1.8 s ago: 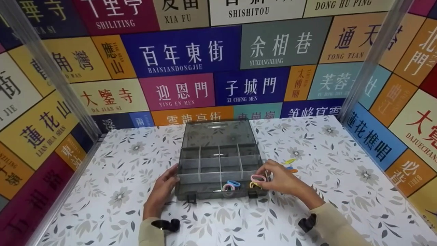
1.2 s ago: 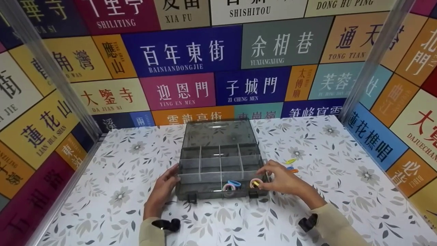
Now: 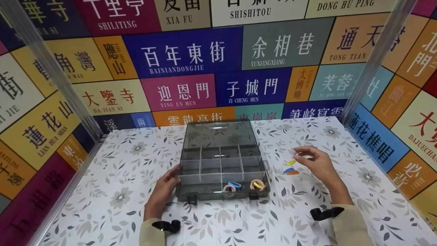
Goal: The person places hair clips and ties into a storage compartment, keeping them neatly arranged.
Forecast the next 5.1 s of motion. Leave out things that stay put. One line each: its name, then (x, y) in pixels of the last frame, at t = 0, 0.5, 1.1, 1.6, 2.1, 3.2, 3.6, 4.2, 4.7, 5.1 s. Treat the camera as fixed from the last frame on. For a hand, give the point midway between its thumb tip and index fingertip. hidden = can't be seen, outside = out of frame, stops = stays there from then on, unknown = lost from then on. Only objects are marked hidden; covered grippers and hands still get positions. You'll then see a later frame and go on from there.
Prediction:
orange hair clip: (292, 173) (292, 173) (292, 173) (292, 173) (291, 174) (274, 160) (263, 157) (256, 159) (251, 161) (251, 169)
right hand: (298, 150) (298, 161) (299, 169) (298, 171) (297, 172) (281, 158) (270, 155) (261, 157) (257, 159) (255, 160)

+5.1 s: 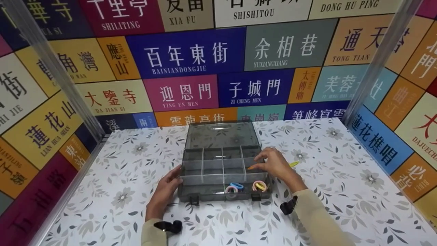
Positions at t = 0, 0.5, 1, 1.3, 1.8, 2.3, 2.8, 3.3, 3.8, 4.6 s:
yellow hair clip: (294, 164) (294, 164) (294, 164) (294, 164) (294, 164) (293, 164) (292, 163) (290, 158) (285, 154) (263, 152)
right hand: (258, 161) (265, 157) (286, 154) (296, 154) (298, 158) (297, 161) (297, 160) (296, 156) (290, 152) (268, 150)

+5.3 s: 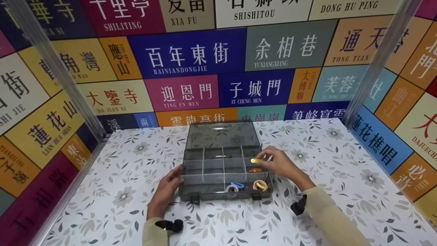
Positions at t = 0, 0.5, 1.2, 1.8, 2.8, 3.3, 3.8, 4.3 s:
yellow hair clip: (255, 161) (256, 165) (254, 171) stops
right hand: (260, 159) (260, 162) (260, 163) (265, 160) (293, 161) (294, 167) stops

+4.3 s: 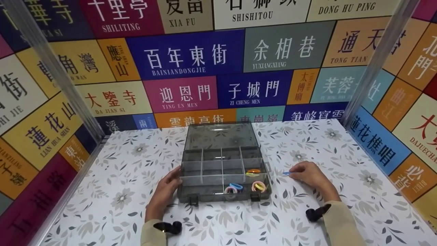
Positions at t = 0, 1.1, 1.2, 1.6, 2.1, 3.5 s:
blue hair clip: (288, 173) (288, 173) (288, 173) (287, 173) (283, 168) (259, 164)
right hand: (293, 171) (294, 172) (294, 172) (294, 170) (290, 166) (265, 162)

